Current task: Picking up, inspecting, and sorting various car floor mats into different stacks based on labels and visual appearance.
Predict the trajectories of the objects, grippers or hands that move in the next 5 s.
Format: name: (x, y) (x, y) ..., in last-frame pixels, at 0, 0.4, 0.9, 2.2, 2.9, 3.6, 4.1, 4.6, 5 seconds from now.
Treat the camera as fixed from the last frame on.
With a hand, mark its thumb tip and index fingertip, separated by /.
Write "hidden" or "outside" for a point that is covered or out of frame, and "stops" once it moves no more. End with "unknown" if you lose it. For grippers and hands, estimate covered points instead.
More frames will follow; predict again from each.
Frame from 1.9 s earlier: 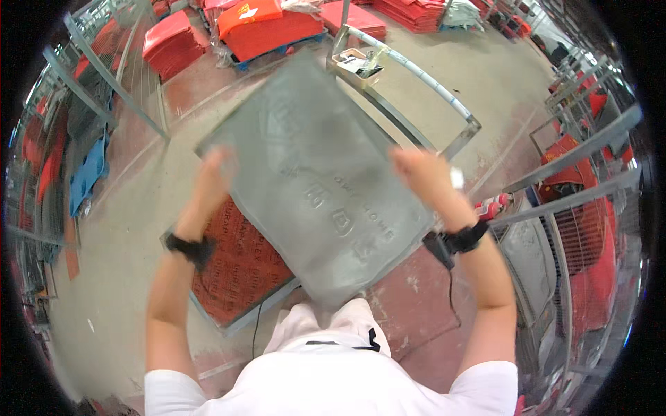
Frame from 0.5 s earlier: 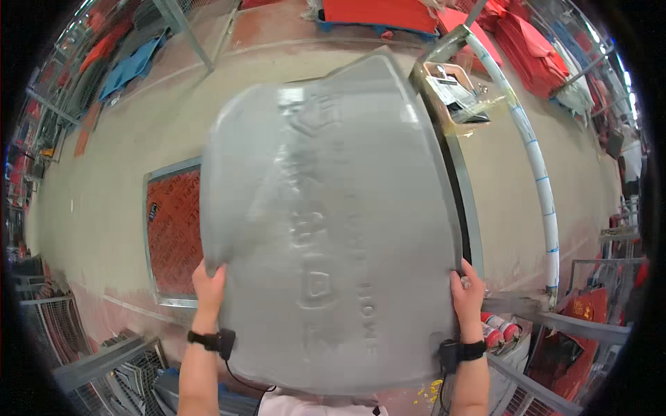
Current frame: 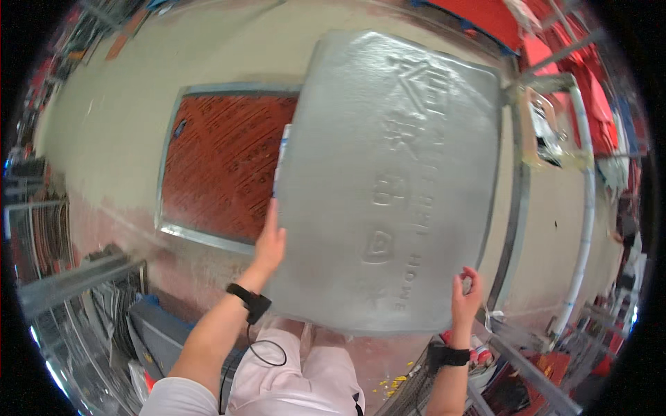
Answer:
gray WELCOME HOME mat: (387, 182) (380, 173) (380, 173) (380, 173) (411, 139) (393, 189) (366, 153) stops
crumpled white shipping label: (406, 265) (315, 228) (306, 238) (309, 224) (276, 140) hidden hidden hidden hidden
left hand: (284, 225)/(278, 202) (297, 244)/(304, 244) (283, 237)/(300, 245) (291, 233)/(303, 234) (331, 276)/(334, 246) (341, 283)/(361, 265) (389, 312)/(380, 303) (581, 197)/(576, 190) (563, 184)/(555, 180)
right hand: (456, 277)/(465, 267) (323, 208)/(324, 197) (326, 221)/(319, 200) (327, 206)/(325, 199) (281, 168)/(282, 166) (424, 356)/(424, 354) (501, 343)/(498, 340) (543, 305)/(541, 304) (574, 216)/(573, 216)

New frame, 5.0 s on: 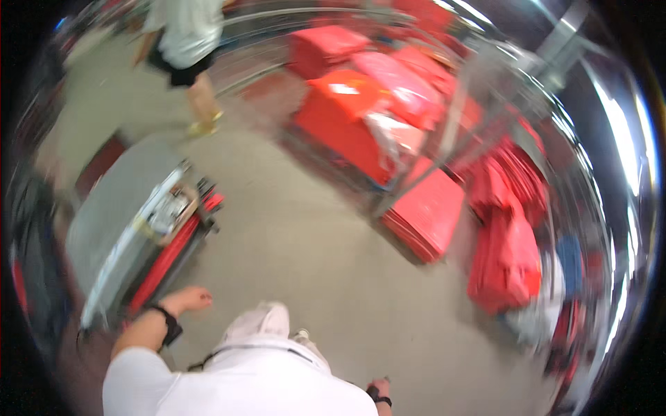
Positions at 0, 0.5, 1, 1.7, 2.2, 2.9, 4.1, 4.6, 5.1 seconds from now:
bunch of blue-and-white shipping labels: (342, 88) (342, 88) (342, 88) (340, 78) (340, 64) (353, 47) (198, 3) (160, 1) outside
left hand: (209, 298)/(210, 292) (248, 200)/(243, 202) (331, 99)/(330, 100) (336, 74)/(335, 74) (339, 61)/(341, 65) (352, 46)/(354, 52) (201, 1)/(205, 3) (160, 1)/(163, 2) outside
right hand: (368, 385)/(371, 384) (392, 218)/(390, 219) (369, 120)/(368, 122) (344, 79)/(344, 81) (346, 64)/(347, 65) (360, 49)/(361, 48) outside (166, 0)/outside outside

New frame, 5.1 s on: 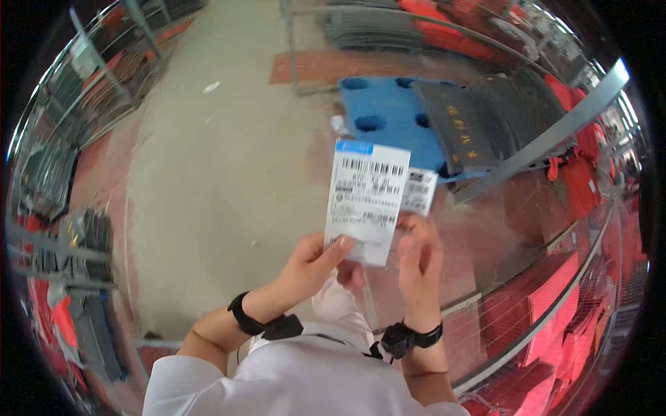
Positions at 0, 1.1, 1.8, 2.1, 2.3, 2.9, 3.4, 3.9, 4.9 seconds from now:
bunch of blue-and-white shipping labels: (367, 203) (384, 146) (391, 174) (390, 174) (390, 175) (391, 169) (445, 136) (430, 230) outside
bunch of gray mats with gold lettering: (458, 127) (458, 127) (454, 112) (454, 114) (454, 114) (458, 94) (497, 54) (473, 153) outside
left hand: (347, 242)/(363, 251) (388, 150)/(388, 154) (396, 175)/(398, 181) (395, 176)/(397, 181) (394, 176)/(397, 181) (396, 172)/(396, 178) (439, 142)/(440, 135) (423, 246)/(415, 236) outside
right hand: (402, 238)/(398, 224) (441, 168)/(438, 174) (467, 157)/(467, 159) (468, 153)/(467, 155) (469, 154)/(467, 157) (480, 135)/(477, 136) (522, 52)/(518, 51) (510, 56)/(492, 57) (104, 373)/(113, 374)

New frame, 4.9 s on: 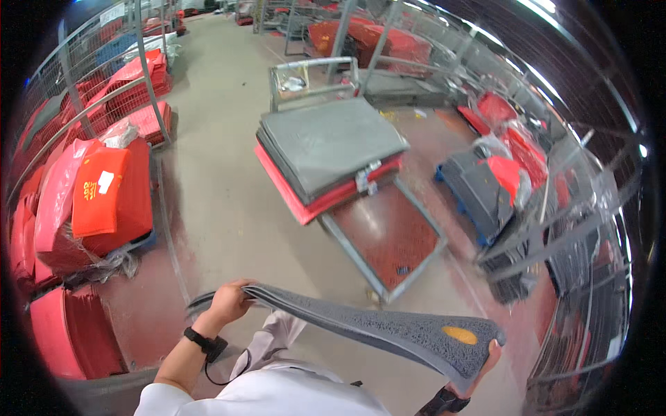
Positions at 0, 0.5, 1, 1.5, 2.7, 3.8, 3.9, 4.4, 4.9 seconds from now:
bunch of blue-and-white shipping labels: (265, 302) (295, 139) (320, 114) (310, 114) (323, 122) (372, 139) (373, 141) (378, 142) (358, 164)
bunch of gray mats with gold lettering: (359, 324) (367, 144) (337, 124) (340, 122) (352, 113) (378, 106) stops
left hand: (251, 299)/(252, 293) (281, 135)/(271, 134) (313, 111)/(308, 109) (303, 113)/(304, 113) (320, 124)/(317, 128) (365, 134)/(363, 141) (365, 133)/(364, 141) (368, 134)/(365, 141) (348, 157)/(346, 162)
right hand: (502, 345)/(490, 331) (479, 159)/(499, 157) (354, 142)/(367, 134) (370, 164)/(375, 175) (323, 154)/(339, 152) (378, 147)/(381, 150) (381, 152)/(383, 155) (385, 151)/(387, 154) (368, 163)/(369, 165)

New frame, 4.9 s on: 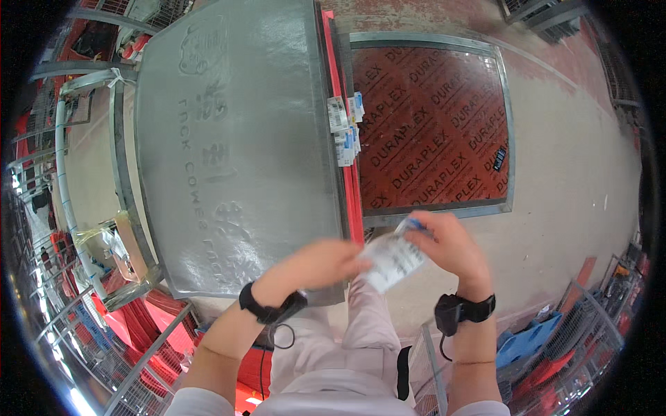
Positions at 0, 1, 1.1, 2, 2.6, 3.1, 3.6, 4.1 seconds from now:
bunch of blue-and-white shipping labels: (393, 257) (339, 181) (330, 167) hidden hidden hidden hidden hidden
bunch of gray mats with gold lettering: (237, 151) (214, 141) (214, 140) (246, 176) stops
small bunch of blue-and-white shipping labels: hidden hidden hidden (266, 397) (266, 397) (266, 397) (252, 401) outside
left hand: (363, 259)/(361, 250) (266, 185)/(260, 141) (264, 191)/(251, 147) (330, 366)/(329, 358) (321, 395)/(321, 390) (279, 395)/(275, 396) (268, 404)/(267, 401) outside
right hand: (408, 237)/(406, 222) (363, 180)/(360, 170) (353, 166)/(351, 156) (386, 297)/(387, 291) (290, 291)/(289, 283) (254, 387)/(255, 385) (251, 399)/(253, 397) outside

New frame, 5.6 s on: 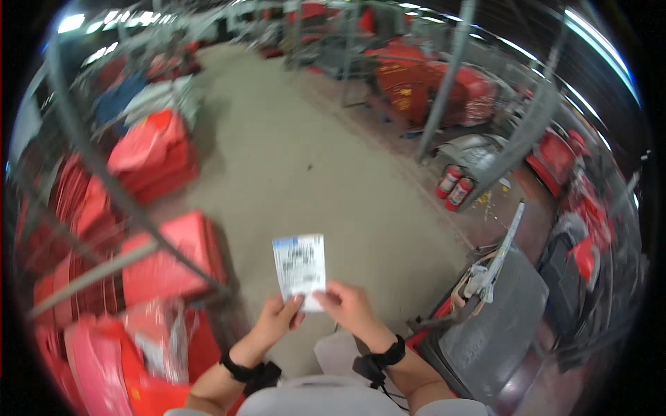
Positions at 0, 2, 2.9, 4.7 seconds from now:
small bunch of blue-and-white shipping labels: (301, 271) (278, 74) (255, 59) (264, 34)
left hand: (299, 297)/(303, 308) (275, 74)/(274, 76) (256, 57)/(254, 59) (262, 34)/(261, 35)
right hand: (319, 296)/(326, 295) (354, 104)/(357, 107) (314, 67)/(315, 69) (281, 49)/(282, 50)

